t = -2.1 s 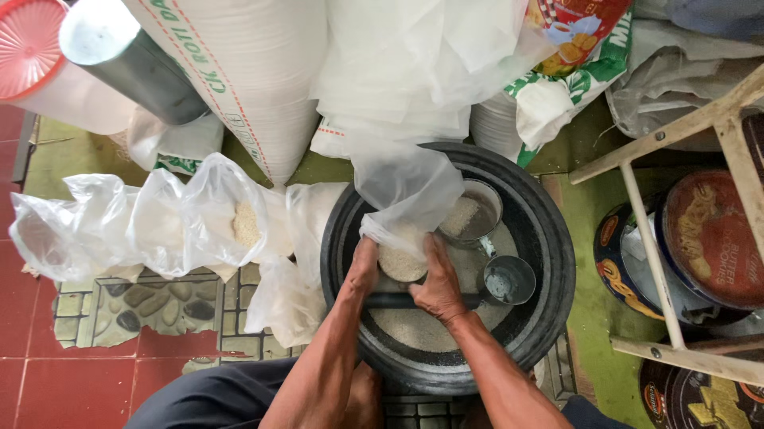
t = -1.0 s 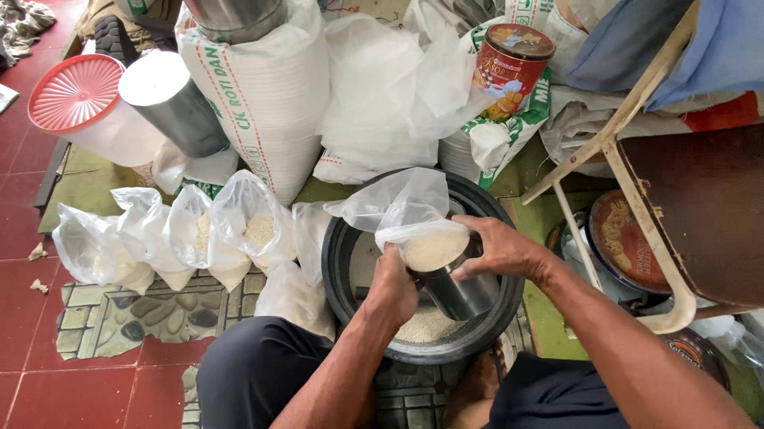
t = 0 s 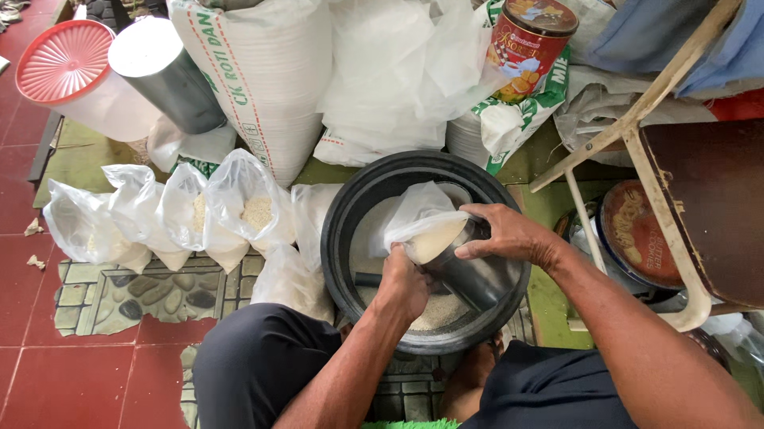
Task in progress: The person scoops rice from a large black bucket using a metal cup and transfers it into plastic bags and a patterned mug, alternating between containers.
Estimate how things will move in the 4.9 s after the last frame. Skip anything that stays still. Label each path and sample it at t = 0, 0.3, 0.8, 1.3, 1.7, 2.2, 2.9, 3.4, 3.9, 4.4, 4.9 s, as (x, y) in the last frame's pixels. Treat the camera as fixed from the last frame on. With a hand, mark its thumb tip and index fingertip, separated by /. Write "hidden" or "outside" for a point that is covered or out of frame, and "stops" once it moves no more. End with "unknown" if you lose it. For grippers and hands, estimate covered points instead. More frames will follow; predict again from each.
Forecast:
large metal measuring cup: (461, 262) (455, 265) (456, 254) (457, 246) (458, 246) (457, 241) (450, 226) (449, 204) (443, 192) (444, 186) (446, 184)
clear plastic bag: (418, 217) (418, 223) (416, 222) (409, 224) (409, 226) (404, 222) (406, 220) (404, 218) (396, 217) stops
left hand: (400, 229)/(414, 245) (393, 234)/(417, 250) (405, 246)/(421, 256) (416, 247)/(423, 250) (429, 249)/(429, 249) (423, 254)/(423, 247) (430, 246)/(426, 242) (418, 242)/(425, 246) (407, 246)/(412, 247) (392, 249)/(400, 255) (401, 239)/(405, 244)
right hand: (460, 254)/(457, 213) (455, 259)/(454, 217) (450, 243)/(452, 205) (444, 233)/(450, 199) (443, 233)/(451, 198) (436, 229)/(443, 198) (435, 217)/(470, 200) (425, 208)/(470, 181) (415, 202)/(464, 176) (417, 198)/(465, 166) (414, 200)/(462, 169)

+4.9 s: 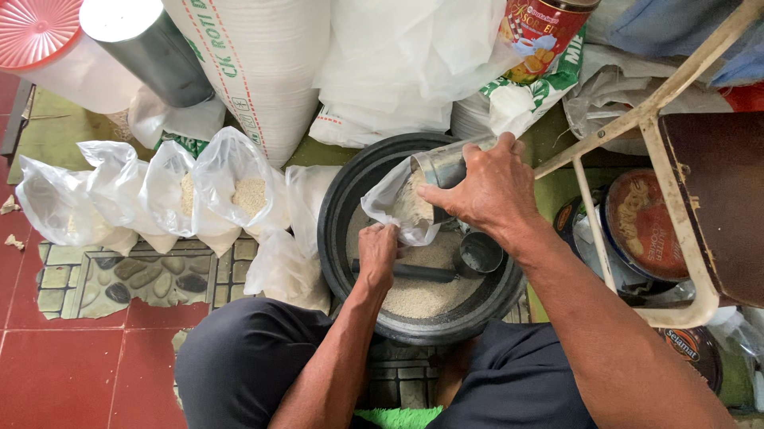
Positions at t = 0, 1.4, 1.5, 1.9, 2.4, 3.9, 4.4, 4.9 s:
large metal measuring cup: (454, 174) (461, 156) (463, 155) (464, 149) (458, 138) (458, 117) (454, 117) (448, 114)
left hand: (401, 228)/(405, 232) (377, 197)/(379, 197) (373, 192)/(373, 193) (370, 193)/(371, 184) (372, 203)/(381, 176) (380, 199)/(380, 175) (365, 196)/(379, 164) (365, 179)/(377, 150)
right hand: (419, 191)/(470, 157) (433, 178)/(482, 145) (433, 179)/(484, 145) (431, 179)/(480, 141) (434, 177)/(476, 129) (425, 164)/(476, 108) (419, 164)/(474, 108) (418, 167)/(468, 101)

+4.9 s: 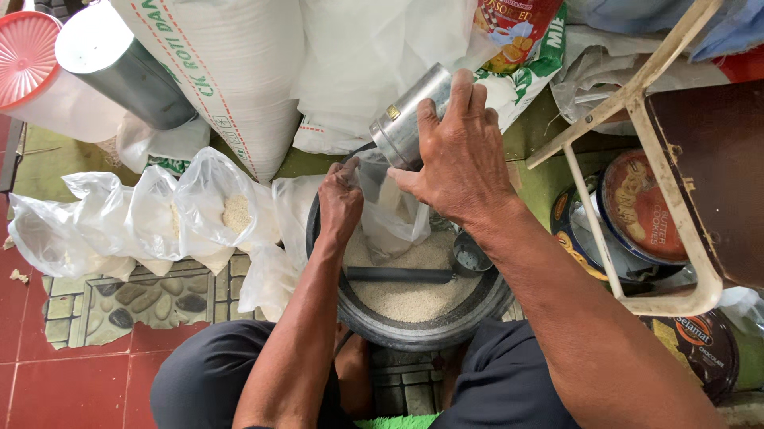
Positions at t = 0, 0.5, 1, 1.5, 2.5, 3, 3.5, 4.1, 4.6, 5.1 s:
large metal measuring cup: (417, 119) (408, 120) (412, 124) (442, 127) (384, 229) (341, 229) (309, 232) (360, 246) (364, 250) (367, 253)
clear plastic bag: (389, 211) (385, 210) (369, 195) (381, 191) (374, 200) stops
dark gray pipe: (399, 274) (399, 274) (399, 274) (399, 274) (399, 274) (399, 274) (406, 261) (441, 212) (377, 227) (344, 242)
left hand: (349, 188)/(359, 158) (347, 177)/(357, 143) (312, 162)/(317, 157) (350, 160)/(352, 183) (388, 231)/(382, 232) (319, 253)/(325, 254) (286, 260)/(296, 256) (333, 262)/(333, 270) (405, 269)/(394, 250) (362, 256)/(354, 231)
right hand: (393, 175)/(435, 104) (390, 178)/(425, 109) (389, 177)/(427, 111) (415, 180)/(461, 118) (397, 236)/(411, 225) (403, 287)/(403, 274) (410, 274)/(407, 265) (432, 230)/(443, 219) (369, 253)/(376, 238) (461, 217)/(451, 219)

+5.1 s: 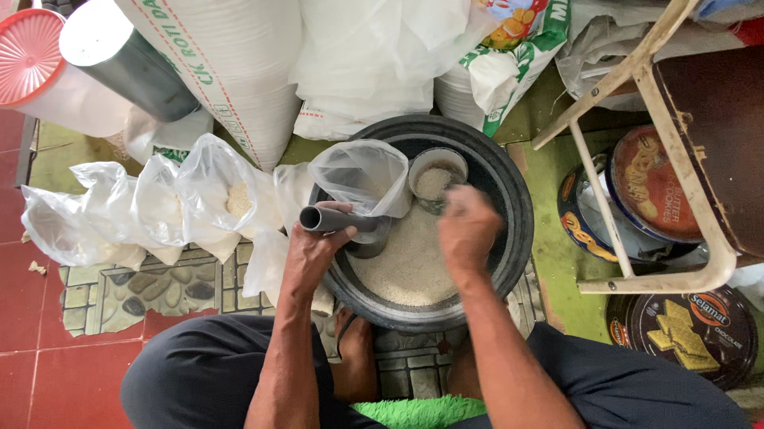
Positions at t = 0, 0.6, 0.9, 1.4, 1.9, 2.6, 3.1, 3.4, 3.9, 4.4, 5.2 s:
small dark metal cup: (468, 232) (468, 232) (468, 232) (441, 244) (421, 237) (445, 177) (434, 177) stops
green and white patterned mug: (437, 179) (437, 179) (435, 180) (445, 189) (464, 188) (461, 224) (466, 209) (458, 204) (435, 260) (433, 259) (502, 196)
left hand: (357, 233)/(349, 208) (340, 233)/(336, 236) (385, 264)/(384, 271) (448, 240)/(435, 252) (424, 253)/(411, 251) (437, 177)/(429, 181) (392, 266)/(374, 269) (389, 275)/(379, 265) (417, 278)/(411, 275) (446, 240)/(458, 258) (418, 215)/(416, 204)
right hand: (458, 192)/(447, 195) (462, 209)/(478, 202) (447, 214)/(454, 217) (456, 208)/(463, 210) (467, 203)/(473, 205) (441, 250)/(444, 253) (448, 258)/(452, 264) (450, 248)/(452, 259) (435, 284)/(442, 285) (446, 258)/(457, 270) (515, 210)/(533, 230)

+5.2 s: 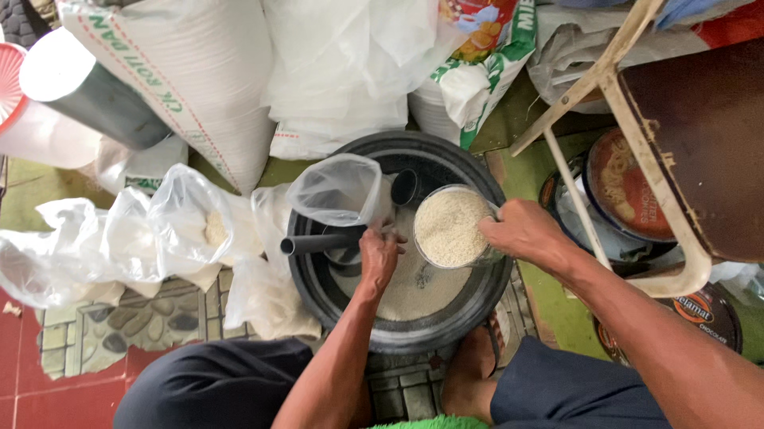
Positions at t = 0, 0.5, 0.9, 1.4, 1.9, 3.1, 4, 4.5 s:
small dark metal cup: (409, 189) (405, 194) (413, 262) (415, 263) (417, 265) (415, 270) (413, 276) (413, 276)
green and white patterned mug: (457, 228) (460, 206) (459, 212) (470, 201) (462, 214) (472, 238) (462, 247) (466, 247)
left hand: (395, 231)/(393, 220) (433, 216)/(419, 212) (419, 290)/(415, 298) (461, 254)/(455, 252) (412, 290)/(406, 294) (409, 304)/(414, 292) (335, 264)/(344, 254) (323, 234)/(325, 230)
right hand: (488, 223)/(507, 243) (494, 216)/(511, 239) (494, 205)/(513, 233) (505, 202)/(516, 223) (495, 208)/(500, 230) (469, 224)/(510, 243) (462, 241)/(500, 248) (464, 241)/(502, 246)

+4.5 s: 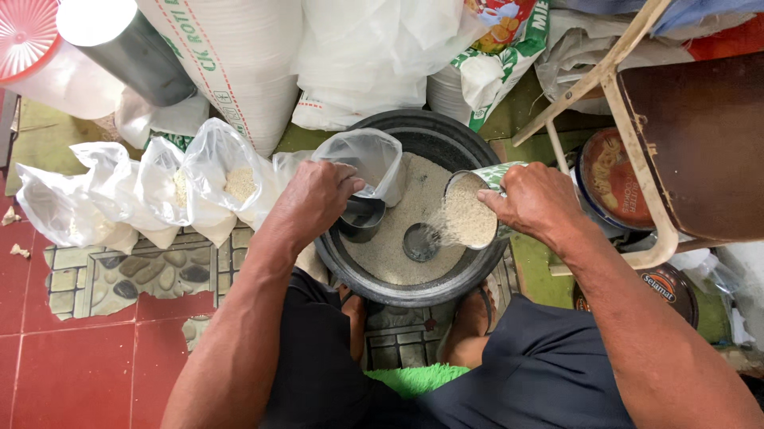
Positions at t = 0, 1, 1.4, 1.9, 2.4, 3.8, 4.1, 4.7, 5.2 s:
green and white patterned mug: (481, 205) (490, 201) (486, 197) (498, 189) (487, 191) (504, 176) (506, 172) (512, 167) (501, 169)
left hand: (361, 182)/(360, 180) (380, 153)/(378, 157) (335, 157)/(335, 157) (324, 145)/(324, 144) (362, 129)/(368, 142) (329, 137)/(330, 139) (331, 136)/(332, 138) (323, 139)/(327, 141) (322, 139)/(326, 140)
right hand: (481, 198)/(511, 207) (487, 195)/(517, 201) (478, 194)/(509, 201) (480, 192)/(512, 199) (473, 196)/(506, 208) (479, 196)/(503, 198) (480, 194)/(506, 195) (484, 190)/(513, 191) (478, 195)/(509, 199)

